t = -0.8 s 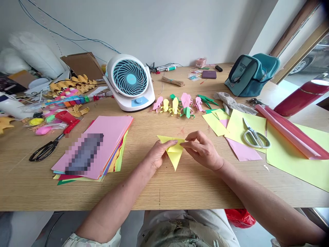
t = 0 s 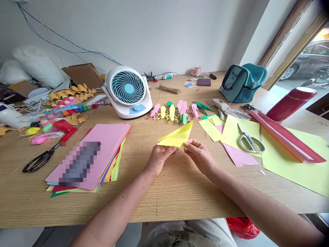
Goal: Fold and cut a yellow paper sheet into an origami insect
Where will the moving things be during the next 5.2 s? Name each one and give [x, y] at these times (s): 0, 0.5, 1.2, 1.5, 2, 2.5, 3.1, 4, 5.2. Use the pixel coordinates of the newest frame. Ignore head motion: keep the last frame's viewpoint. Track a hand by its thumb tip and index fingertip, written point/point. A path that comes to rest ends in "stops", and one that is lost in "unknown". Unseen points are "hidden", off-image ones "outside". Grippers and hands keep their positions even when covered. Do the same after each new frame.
folded yellow paper triangle: [177, 137] [173, 142] [174, 142] [175, 142] [174, 143] [174, 144] [175, 144] [179, 155] [180, 155]
left hand: [177, 147]/[176, 139] [183, 150]/[181, 149] [183, 150]/[181, 150] [183, 150]/[180, 152] [183, 151]/[181, 143] [184, 152]/[181, 143] [183, 151]/[183, 143] [178, 152]/[178, 154] [181, 155]/[182, 154]
right hand: [184, 144]/[186, 146] [180, 148]/[183, 151] [182, 148]/[184, 150] [182, 147]/[186, 151] [182, 148]/[184, 151] [183, 147]/[185, 150] [184, 147]/[186, 151] [184, 155]/[185, 153] [182, 157]/[183, 153]

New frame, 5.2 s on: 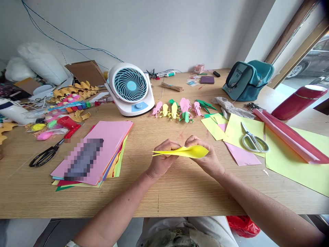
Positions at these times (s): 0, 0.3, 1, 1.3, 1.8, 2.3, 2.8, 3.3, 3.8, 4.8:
folded yellow paper triangle: [182, 152] [180, 143] [181, 140] [180, 140] [180, 143] stops
left hand: [183, 152]/[184, 152] [184, 150]/[185, 143] [171, 139]/[169, 148] [168, 137]/[167, 147] [171, 139]/[167, 148] [169, 137]/[164, 144] [186, 151]/[185, 149] stops
right hand: [184, 155]/[185, 151] [184, 148]/[183, 146] [186, 144]/[186, 146] [185, 145]/[186, 148] [181, 150]/[184, 150] [181, 149]/[181, 150] [183, 150]/[180, 147] [183, 147]/[187, 156] [187, 143]/[188, 155] [184, 146]/[186, 155]

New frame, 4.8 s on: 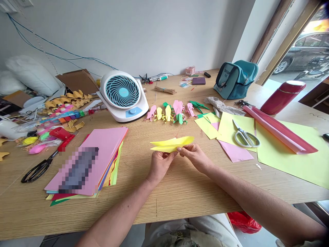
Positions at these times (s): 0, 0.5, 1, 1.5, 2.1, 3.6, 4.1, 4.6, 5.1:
folded yellow paper triangle: [172, 144] [170, 143] [171, 143] [184, 162] [185, 172] [196, 168] [195, 169] [191, 173] [192, 176]
left hand: [179, 152]/[178, 148] [178, 153]/[176, 149] [178, 151]/[176, 148] [173, 156]/[178, 160] [173, 171]/[179, 171] [200, 185]/[194, 160] [200, 184]/[192, 158] [195, 184]/[195, 165] [181, 185]/[191, 176]
right hand: [177, 149]/[180, 156] [180, 145]/[182, 155] [176, 149]/[183, 158] [205, 147]/[197, 142] [181, 202]/[176, 190] [199, 211]/[189, 204] [206, 199]/[197, 192] [202, 171]/[197, 167] [206, 175]/[203, 177]

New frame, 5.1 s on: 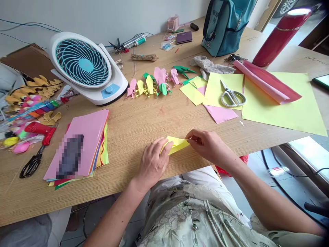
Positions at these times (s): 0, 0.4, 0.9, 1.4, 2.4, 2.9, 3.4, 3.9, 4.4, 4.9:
folded yellow paper triangle: [175, 144] [177, 151] [176, 143] [175, 143] [176, 146] [176, 146] [176, 145] [175, 143] stops
left hand: [166, 153]/[174, 144] [167, 148]/[176, 145] [178, 168]/[185, 152] [185, 181]/[182, 154] [182, 176]/[182, 157] [182, 177]/[182, 156] [182, 176]/[182, 156] [183, 176]/[180, 154] [187, 180]/[181, 153] [192, 173]/[187, 147]
right hand: [189, 140]/[187, 142] [205, 148]/[200, 143] [188, 168]/[179, 157] [191, 168]/[180, 154] [192, 167]/[185, 151] [193, 162]/[186, 145] [196, 155]/[193, 136] [182, 179]/[174, 153] [193, 156]/[187, 137] [193, 155]/[188, 136]

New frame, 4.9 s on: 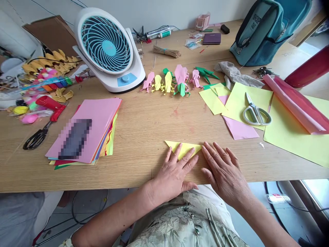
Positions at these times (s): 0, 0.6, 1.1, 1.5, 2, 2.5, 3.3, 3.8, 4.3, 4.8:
folded yellow paper triangle: [183, 148] [183, 151] [183, 151] [179, 158] [172, 170] [170, 125] [166, 132] [165, 131] [172, 129] [179, 119]
left hand: [198, 187]/[198, 157] [186, 172]/[180, 145] [178, 164]/[173, 142] [175, 169]/[170, 147] [168, 177]/[171, 163] [172, 117]/[169, 126] [167, 118]/[159, 126] [166, 117]/[156, 125] [170, 119]/[167, 129] [171, 120]/[165, 129]
right hand: [203, 167]/[202, 146] [193, 169]/[192, 147] [198, 162]/[203, 142] [185, 189]/[184, 158] [188, 174]/[182, 172] [173, 121]/[183, 127] [172, 132]/[183, 138] [184, 120]/[189, 127] [178, 130]/[189, 134] [185, 116]/[194, 127]

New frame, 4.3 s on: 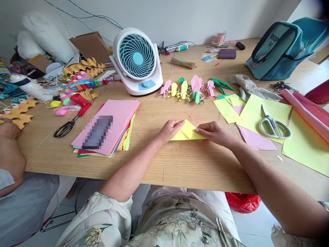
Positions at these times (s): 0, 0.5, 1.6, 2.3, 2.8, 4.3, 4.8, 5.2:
folded yellow paper triangle: [188, 132] [195, 122] [193, 116] [201, 127] [199, 128] [187, 133] [187, 127] [189, 124]
left hand: [187, 122]/[183, 131] [187, 123]/[180, 131] [182, 118]/[178, 127] [189, 126]/[188, 129] [187, 123]/[181, 129] [192, 128]/[188, 129] [189, 124]/[185, 126] [187, 122]/[181, 126]
right hand: [194, 132]/[204, 138] [202, 120]/[209, 132] [207, 120]/[209, 125] [202, 125]/[204, 129] [202, 125]/[208, 130] [195, 133]/[200, 137] [198, 129]/[201, 132] [203, 125]/[207, 129]

